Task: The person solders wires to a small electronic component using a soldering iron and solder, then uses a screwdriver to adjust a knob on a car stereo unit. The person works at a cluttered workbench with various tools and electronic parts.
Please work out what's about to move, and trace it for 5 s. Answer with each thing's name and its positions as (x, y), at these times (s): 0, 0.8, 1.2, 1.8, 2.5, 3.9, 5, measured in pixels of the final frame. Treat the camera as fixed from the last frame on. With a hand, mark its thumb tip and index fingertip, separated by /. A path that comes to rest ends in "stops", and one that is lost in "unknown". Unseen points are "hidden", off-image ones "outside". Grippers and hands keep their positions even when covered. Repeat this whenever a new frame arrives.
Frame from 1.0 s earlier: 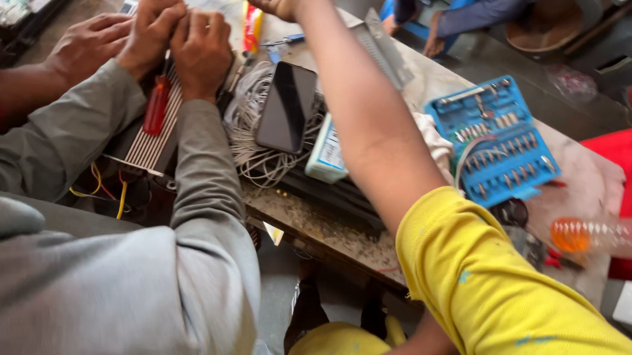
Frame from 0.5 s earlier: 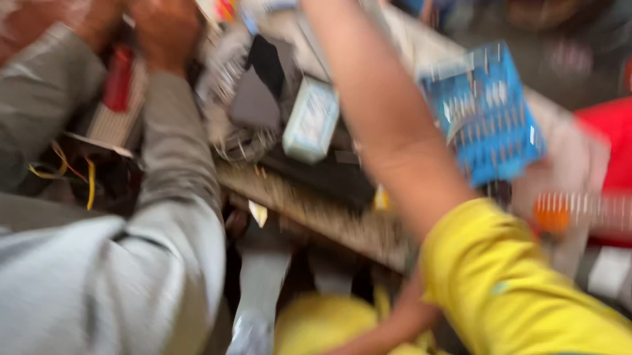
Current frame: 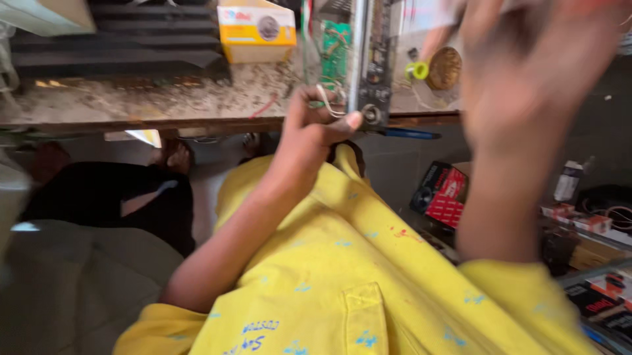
red-handled screwdriver: hidden (473, 128) (468, 125) (473, 122) (454, 95) (391, 56) (418, 50)
car stereo unit: (363, 61) (360, 67) (362, 69) (362, 70) (358, 71) (325, 54) (349, 58)
left hand: (351, 121)/(329, 100) (347, 115)/(322, 93) (350, 112)/(324, 91) (349, 112)/(324, 92) (345, 114)/(321, 93) (304, 93)/(280, 79) (340, 93)/(310, 77)

